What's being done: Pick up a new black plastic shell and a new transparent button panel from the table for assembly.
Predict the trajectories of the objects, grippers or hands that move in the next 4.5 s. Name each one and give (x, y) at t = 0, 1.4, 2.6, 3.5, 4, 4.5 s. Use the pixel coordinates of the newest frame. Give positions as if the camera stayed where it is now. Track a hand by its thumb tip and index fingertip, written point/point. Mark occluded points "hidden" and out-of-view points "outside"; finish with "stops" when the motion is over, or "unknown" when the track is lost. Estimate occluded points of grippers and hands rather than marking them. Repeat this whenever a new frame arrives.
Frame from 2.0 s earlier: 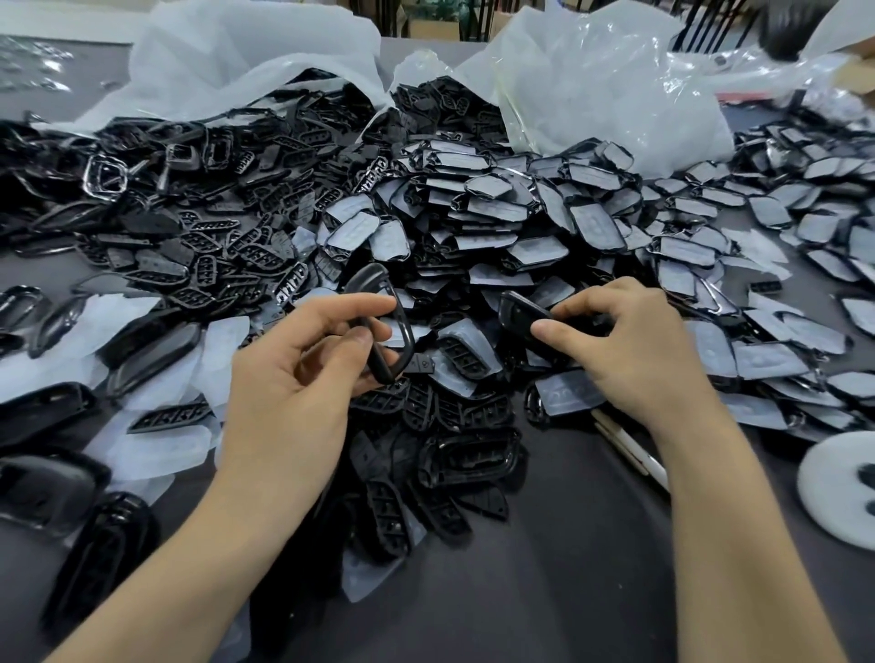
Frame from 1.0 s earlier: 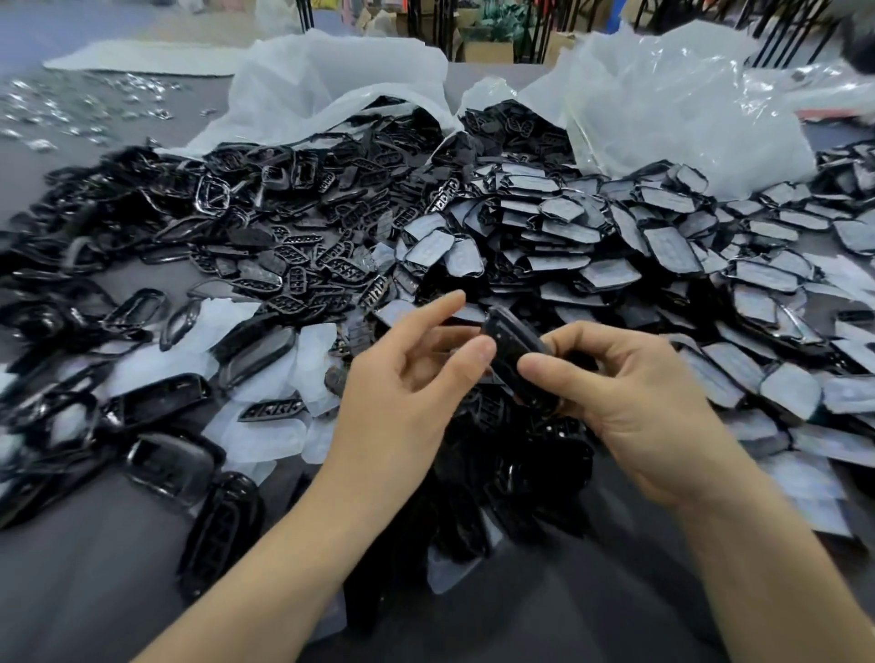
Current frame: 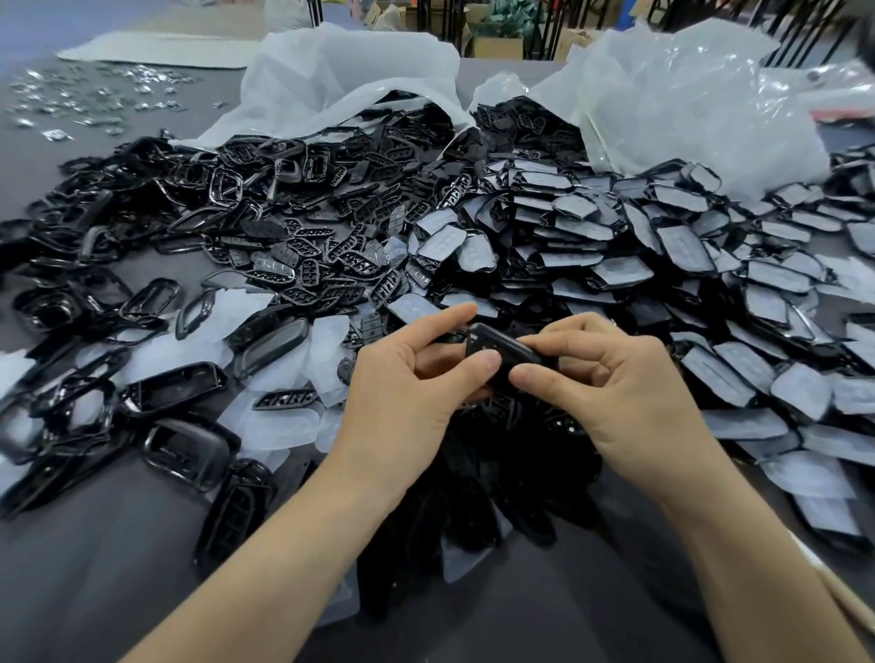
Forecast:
black plastic shell frame: hidden (434, 337) (434, 337) (430, 351) (476, 311) (476, 316)
black key fob shell with buttons: (503, 351) (523, 375) (547, 378) (584, 384) stops
left hand: (497, 355)/(485, 303) (499, 362)/(517, 337) (510, 392)/(528, 343) (445, 357)/(424, 307) (475, 324)/(499, 331) (467, 308)/(495, 336)
right hand: (512, 377)/(498, 340) (551, 375)/(531, 367) (563, 369)/(568, 336) (632, 331)/(599, 321) (505, 363)/(518, 331) (535, 347)/(540, 342)

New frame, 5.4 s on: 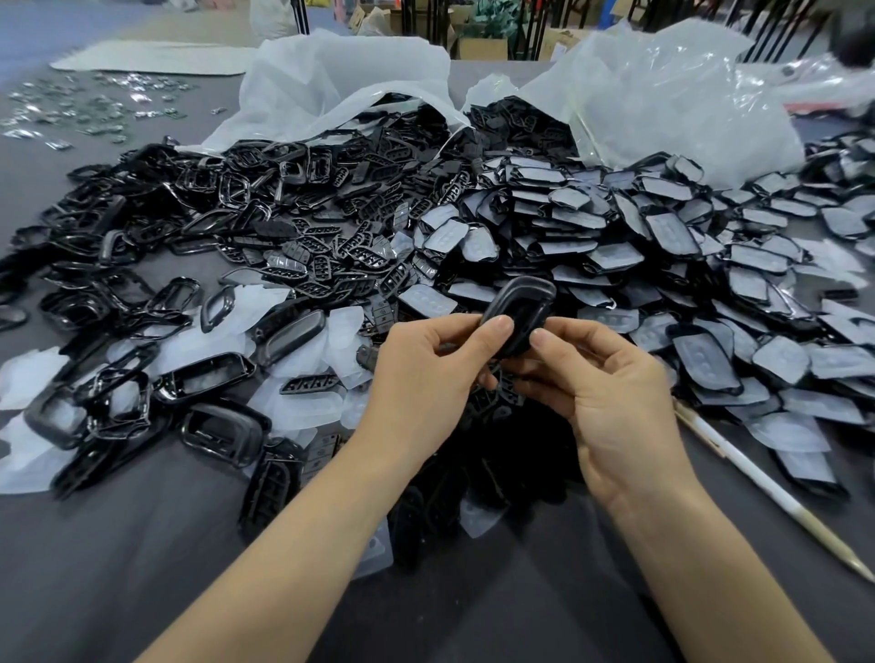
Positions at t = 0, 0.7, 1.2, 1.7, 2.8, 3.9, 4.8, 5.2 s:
black plastic shell frame: (517, 312) (532, 321) (529, 320) (530, 323) (403, 287) (425, 285) stops
small black button insert: (520, 324) (532, 329) (530, 327) (529, 330) (410, 295) (435, 291) stops
left hand: (509, 318)/(523, 331) (527, 339)/(531, 335) (517, 337)/(517, 331) (513, 327)/(518, 334) (402, 278)/(407, 293) (418, 295)/(439, 301) (414, 310)/(413, 307) (418, 301)/(433, 291)
right hand: (528, 331)/(532, 326) (543, 325)/(535, 319) (537, 325)/(536, 323) (539, 330)/(534, 325) (433, 266)/(404, 280) (454, 270)/(427, 280) (440, 296)/(448, 276) (456, 283)/(453, 270)

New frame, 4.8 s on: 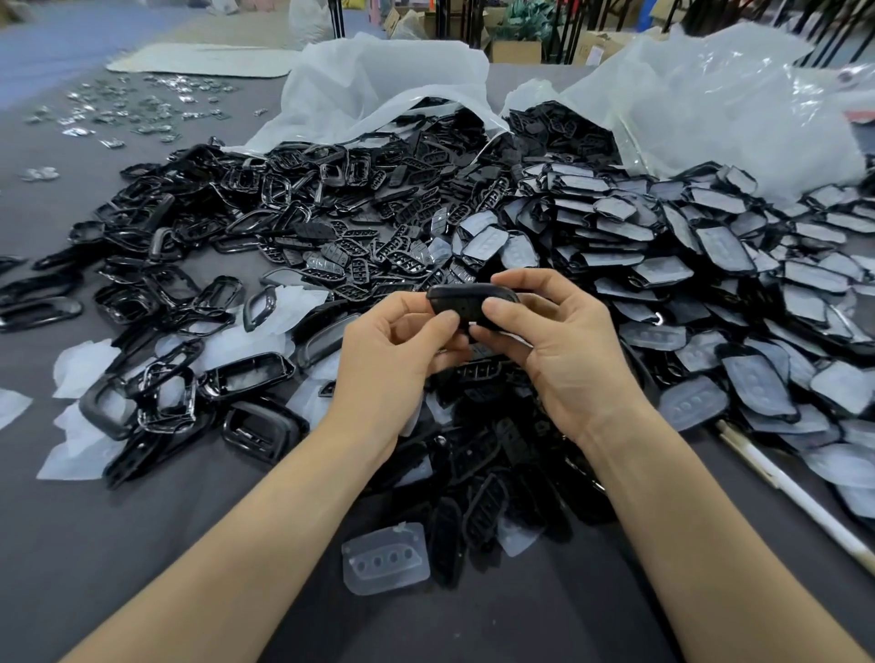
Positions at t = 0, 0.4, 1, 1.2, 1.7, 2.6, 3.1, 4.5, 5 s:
black plastic shell frame: (472, 302) (479, 298) (473, 302) (472, 294) (487, 296) (506, 291) (502, 296) (488, 308) (480, 305)
small black button insert: (472, 309) (479, 305) (472, 307) (472, 299) (476, 309) (497, 299) (495, 303) (485, 311) (479, 308)
left hand: (454, 319)/(454, 316) (461, 311)/(477, 301) (451, 310)/(462, 310) (453, 307)/(463, 295) (442, 297)/(461, 258) (484, 327)/(487, 313) (476, 325)/(481, 322) (483, 327)/(476, 318) (478, 332)/(475, 322)
right hand: (482, 306)/(491, 286) (503, 295)/(498, 280) (488, 298)/(494, 278) (495, 290)/(495, 276) (492, 289)/(488, 279) (504, 288)/(515, 271) (502, 293)/(505, 277) (491, 296)/(500, 305) (487, 309)/(486, 303)

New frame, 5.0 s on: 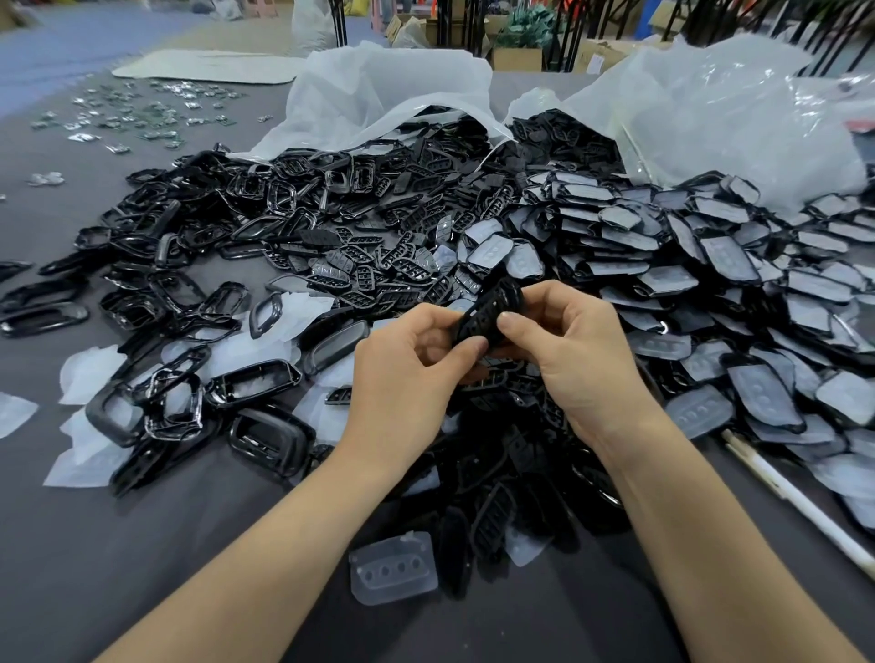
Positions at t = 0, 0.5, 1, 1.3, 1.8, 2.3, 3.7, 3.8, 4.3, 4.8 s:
black plastic shell frame: (487, 313) (488, 311) (483, 311) (484, 317) (482, 307) (481, 320) (312, 267) (327, 262) (394, 291) (390, 287)
small black button insert: (485, 316) (486, 313) (481, 314) (482, 318) (481, 310) (481, 323) (310, 268) (326, 264) (392, 292) (389, 289)
left hand: (484, 340)/(483, 331) (478, 334)/(481, 323) (476, 337)/(481, 321) (475, 339)/(481, 326) (482, 329)/(479, 306) (486, 325)/(494, 333) (312, 259)/(320, 256) (328, 257)/(332, 252) (395, 294)/(404, 281) (394, 288)/(400, 271)
right hand: (494, 317)/(493, 311) (491, 330)/(491, 307) (490, 328)/(485, 313) (492, 325)/(488, 320) (505, 302)/(480, 300) (509, 299)/(493, 315) (389, 342)/(384, 331) (395, 336)/(383, 329) (407, 392)/(400, 397) (427, 335)/(432, 334)

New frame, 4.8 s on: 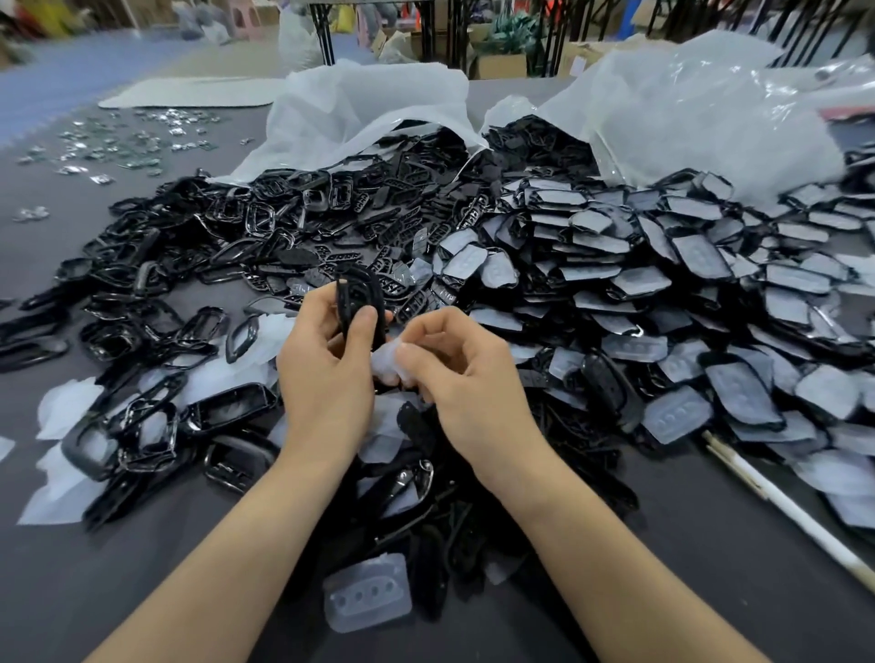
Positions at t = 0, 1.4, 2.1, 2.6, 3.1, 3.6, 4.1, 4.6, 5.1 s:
black plastic shell frame: (360, 306) (386, 314) (423, 309) (444, 313) (442, 313) (441, 315) (431, 340) stops
small black button insert: (358, 308) (385, 315) (417, 315) (441, 315) (441, 318) (441, 319) (432, 345) stops
translucent button panel: (390, 362) (426, 329) (431, 320) hidden hidden hidden hidden hidden hidden
left hand: (364, 306)/(367, 290) (392, 316)/(392, 303) (398, 322)/(424, 298) (417, 322)/(416, 288) (418, 328)/(419, 282) (421, 328)/(424, 286) (423, 330)/(429, 324) (418, 331)/(430, 327) (416, 321)/(426, 321)
right hand: (397, 352)/(399, 352) (436, 325)/(441, 318) (454, 319)/(435, 312) (444, 317)/(461, 304) (448, 317)/(460, 301) (452, 315)/(456, 298) (438, 341)/(427, 330) (422, 344)/(421, 338) (435, 336)/(424, 334)

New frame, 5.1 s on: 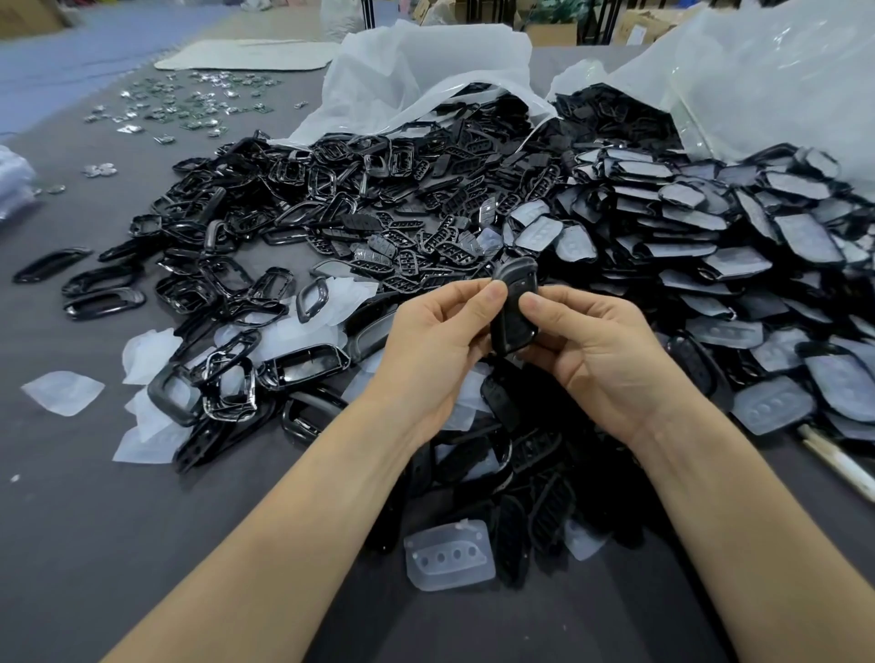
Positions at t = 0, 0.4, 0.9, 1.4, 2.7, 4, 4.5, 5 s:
black plastic shell frame: (514, 306) (529, 284) (526, 279) (489, 299) (501, 309) (501, 315) (508, 302) (516, 319)
small black button insert: (515, 310) (532, 290) hidden hidden hidden hidden hidden hidden
translucent button panel: hidden hidden (528, 308) (545, 291) (567, 282) (537, 308) (523, 313) (525, 320)
left hand: (499, 289)/(510, 289) (513, 304)/(522, 267) (515, 301)/(521, 259) (489, 303)/(503, 272) (505, 315)/(483, 248) (507, 321)/(487, 240) (519, 312)/(523, 270) (496, 306)/(518, 289)
right hand: (525, 305)/(510, 302) (555, 276)/(527, 273) (534, 283)/(533, 271) (539, 280)/(553, 240) (552, 289)/(552, 272) (541, 299)/(560, 306) (531, 293)/(529, 277) (535, 299)/(540, 289)

